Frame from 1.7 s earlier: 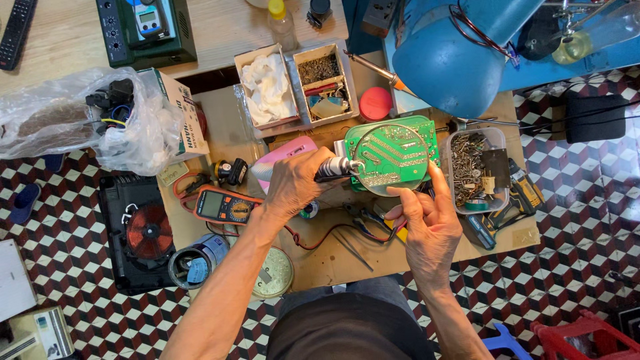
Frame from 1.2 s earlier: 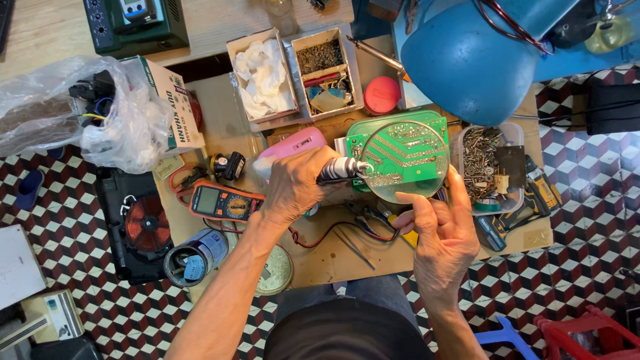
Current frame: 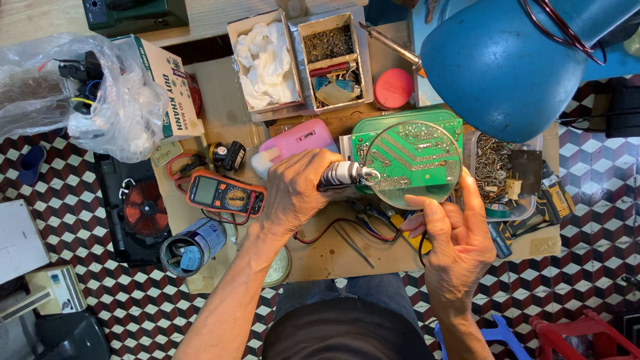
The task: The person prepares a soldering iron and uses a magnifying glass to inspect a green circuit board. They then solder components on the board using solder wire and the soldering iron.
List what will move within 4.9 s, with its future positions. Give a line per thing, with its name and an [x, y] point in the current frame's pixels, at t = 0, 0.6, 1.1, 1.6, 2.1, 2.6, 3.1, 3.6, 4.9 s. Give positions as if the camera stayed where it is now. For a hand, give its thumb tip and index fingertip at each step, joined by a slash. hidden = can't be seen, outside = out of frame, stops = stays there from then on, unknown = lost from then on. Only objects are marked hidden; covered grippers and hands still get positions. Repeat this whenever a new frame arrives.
orange and grey soldering iron: [422, 70] [422, 70] [422, 70] [422, 70] [422, 70] [422, 70] [422, 70] [435, 71] [496, 171]
left hand: [354, 183]/[337, 162] [353, 181]/[339, 159] [329, 218]/[292, 159] [318, 285]/[308, 260] [373, 309]/[365, 290] [390, 301]/[381, 278] [418, 305]/[412, 283] [429, 316]/[425, 294] [592, 225]/[583, 228]
right hand: [431, 204]/[462, 166] [437, 202]/[462, 162] [502, 237]/[500, 208] [532, 135]/[516, 129] [506, 91]/[480, 93] [510, 97]/[485, 96] [494, 120]/[473, 123] [463, 105]/[470, 83] [610, 286]/[583, 282]

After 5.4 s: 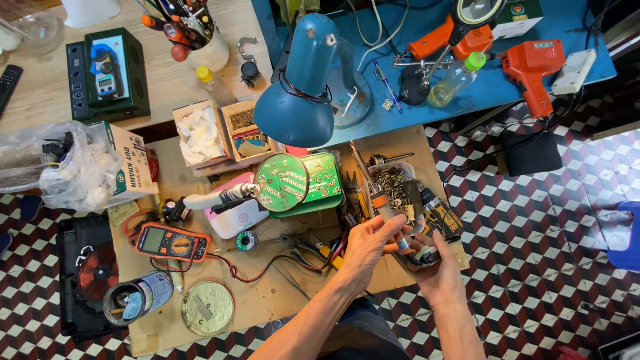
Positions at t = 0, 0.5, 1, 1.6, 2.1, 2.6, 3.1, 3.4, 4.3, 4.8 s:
orange and grey soldering iron: [382, 204] [375, 200] [366, 207] [360, 207] [362, 210] [366, 212] [358, 198] [362, 189] [390, 195] [383, 200]
left hand: [399, 219]/[406, 225] [390, 212]/[395, 218] [379, 220]/[381, 222] [368, 220]/[370, 219] [369, 223]/[374, 220] [373, 229]/[378, 225] [375, 209]/[381, 202] [381, 194]/[386, 185] [404, 211]/[409, 203] [401, 211]/[404, 203]
right hand: [439, 235]/[418, 238] [443, 239]/[434, 242] [428, 244]/[420, 245] [422, 243]/[415, 246] [422, 244]/[414, 247] [423, 244]/[414, 248] [449, 239]/[443, 235] [456, 239]/[454, 230] [457, 238]/[446, 234] [471, 244]/[456, 230]

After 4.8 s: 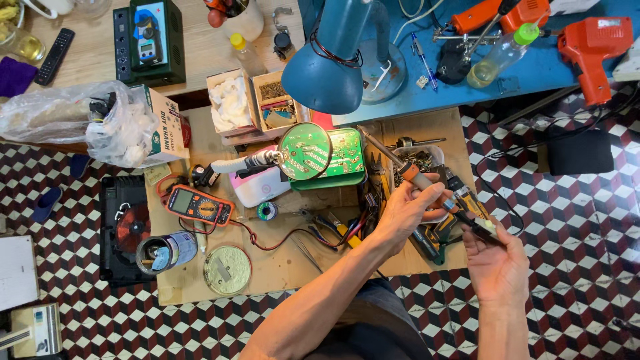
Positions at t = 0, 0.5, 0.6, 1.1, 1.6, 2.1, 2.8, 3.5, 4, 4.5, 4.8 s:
orange and grey soldering iron: [415, 176] [424, 184] [417, 183] [430, 182] [427, 183] [436, 203] [438, 217] [433, 214] [444, 216] [446, 220] [433, 213]
blue spool of solder wire: [267, 210] [267, 210] [267, 210] [267, 210] [267, 210] [279, 220] [295, 233] [297, 227] [279, 257] [269, 268] [269, 268]
left hand: [435, 184]/[438, 179] [454, 187]/[459, 195] [448, 187]/[455, 201] [375, 228]/[385, 231] [267, 251]/[271, 252] [271, 219]/[271, 205] [272, 229]/[282, 218] [281, 210]/[290, 212] [263, 203]/[274, 204] [253, 224]/[256, 222] [252, 213]/[257, 203]
right hand: [507, 228]/[490, 213] [442, 211]/[442, 190] [435, 210]/[437, 192] [451, 198]/[449, 189] [444, 198]/[436, 188] [452, 220]/[444, 206] [459, 232]/[450, 221] [454, 230]/[447, 220] [465, 232]/[456, 219] [462, 237]/[453, 222] [456, 226]/[445, 214]

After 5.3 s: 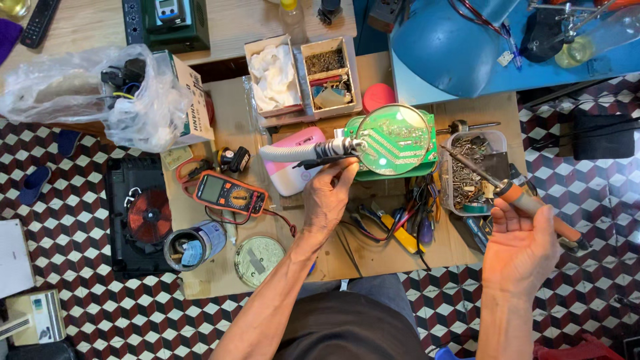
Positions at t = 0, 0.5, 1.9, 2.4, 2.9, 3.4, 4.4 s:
orange and grey soldering iron: [515, 196] [490, 173] [472, 169] [467, 166] stops
left hand: [353, 168]/[351, 161] [352, 170]/[350, 167] [377, 151]/[371, 142] stops
right hand: [550, 210]/[531, 198] [512, 175]/[507, 174] [493, 167]/[492, 167] [487, 164]/[488, 163] [487, 166]/[486, 165] stops

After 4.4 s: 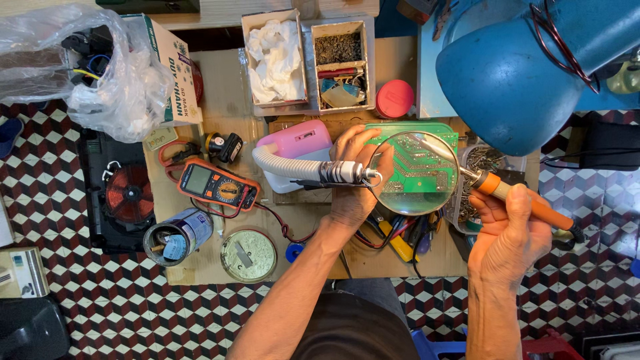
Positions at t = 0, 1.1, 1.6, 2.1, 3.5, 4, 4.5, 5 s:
orange and grey soldering iron: [493, 186] [441, 79] [437, 79] [428, 74] [484, 135] [514, 178] [496, 192] [492, 191]
right hand: [520, 191]/[514, 186] [458, 81]/[456, 73] [452, 82]/[452, 75] [443, 75]/[444, 73] [532, 140]/[518, 142] [546, 182]/[529, 180] [523, 198]/[511, 193] [519, 196]/[508, 194]

